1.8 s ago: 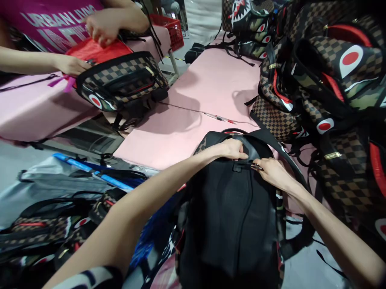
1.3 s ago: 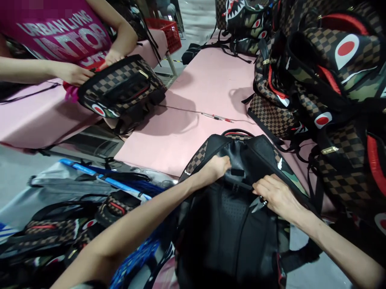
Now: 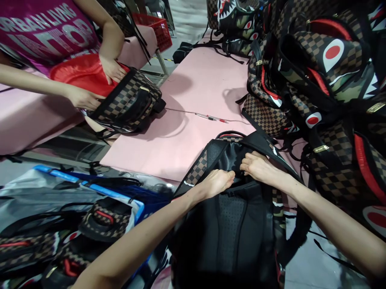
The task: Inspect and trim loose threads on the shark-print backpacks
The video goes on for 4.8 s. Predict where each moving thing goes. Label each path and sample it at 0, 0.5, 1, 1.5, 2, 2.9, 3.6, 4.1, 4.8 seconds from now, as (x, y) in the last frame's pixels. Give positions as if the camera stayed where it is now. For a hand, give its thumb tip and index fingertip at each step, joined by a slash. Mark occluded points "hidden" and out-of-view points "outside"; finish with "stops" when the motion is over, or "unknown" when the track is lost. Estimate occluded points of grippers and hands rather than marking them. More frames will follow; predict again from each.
checkered shark-print backpack: (229, 215) (229, 216) (231, 214) (234, 226) (232, 237) (233, 249) (237, 261) (227, 267) (229, 270)
small thread snips: hidden hidden (248, 168) (260, 190) hidden hidden hidden hidden hidden
left hand: (232, 181)/(229, 185) (232, 181)/(229, 185) (238, 209)/(235, 209) (227, 224)/(229, 223) outside outside/(221, 278) (217, 281)/(222, 271) (211, 276)/(213, 261) outside/(213, 281)
right hand: (243, 172)/(245, 171) (243, 171)/(244, 171) (248, 168)/(248, 167) (263, 199)/(262, 194) (251, 284)/(250, 276) (238, 277)/(238, 270) (256, 283)/(255, 274) (236, 288)/(241, 280) (242, 272)/(244, 277)

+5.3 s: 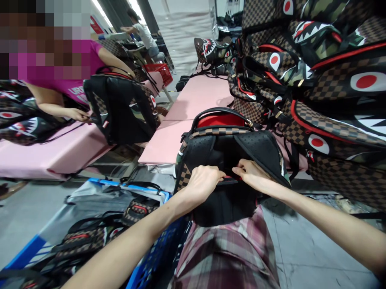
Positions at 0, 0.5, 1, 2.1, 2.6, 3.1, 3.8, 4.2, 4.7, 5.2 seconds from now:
checkered shark-print backpack: (226, 169) (231, 170) (232, 169) (225, 162) (229, 159) (229, 160) (220, 160) (217, 162) (217, 162) (214, 166)
small thread snips: hidden hidden hidden (252, 160) (246, 166) (273, 150) (251, 134) (248, 132) (248, 132) (266, 133)
left hand: (223, 178)/(226, 178) (222, 180)/(224, 181) (223, 178)/(224, 182) (207, 146)/(205, 138) (220, 156)/(217, 159) (258, 142)/(252, 139) (235, 147)/(230, 148) (232, 149)/(228, 149) (233, 148)/(228, 148) (231, 143)/(232, 139)
right hand: (234, 169)/(237, 174) (240, 176)/(242, 179) (236, 177)/(239, 181) (248, 157)/(246, 154) (244, 160)/(244, 156) (267, 149)/(267, 148) (255, 135)/(254, 134) (250, 133)/(249, 131) (252, 133)/(251, 131) (260, 136)/(262, 133)

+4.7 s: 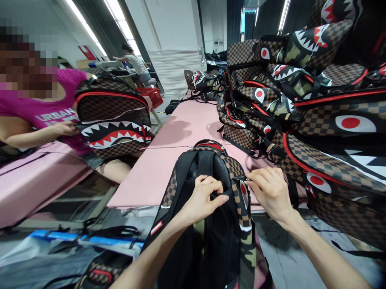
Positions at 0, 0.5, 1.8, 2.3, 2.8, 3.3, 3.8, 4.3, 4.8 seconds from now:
checkered shark-print backpack: (206, 221) (203, 225) (216, 214) (204, 222) (207, 274) (221, 277) (216, 278) (217, 276) (219, 267)
small thread snips: (242, 178) (262, 174) hidden (259, 201) (269, 205) (264, 201) (260, 200) (264, 202) (276, 204)
left hand: (226, 197)/(220, 198) (223, 189)/(224, 182) (190, 166)/(192, 170) (174, 165)/(175, 174) (232, 190)/(226, 201) (245, 194)/(236, 204) (242, 194)/(234, 204) (246, 197)/(238, 205) (246, 194)/(239, 204)
right hand: (247, 179)/(246, 177) (256, 179)/(257, 173) unknown

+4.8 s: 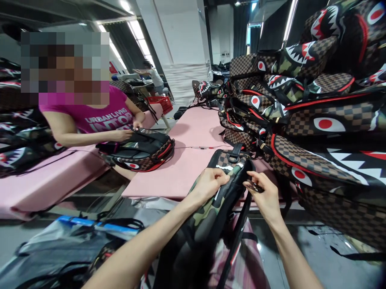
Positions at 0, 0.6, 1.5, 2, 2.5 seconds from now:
checkered shark-print backpack: (205, 226) (204, 208) (208, 197) (209, 198) (213, 198)
small thread snips: (255, 186) (249, 172) (231, 167) (232, 169) (236, 171)
left hand: (230, 177)/(225, 185) (230, 171)/(231, 173) (222, 160)/(218, 165) stops
right hand: (245, 183)/(246, 174) (237, 171)/(241, 177) (236, 170)/(233, 168) (236, 173)/(233, 169) (242, 176)/(240, 172)

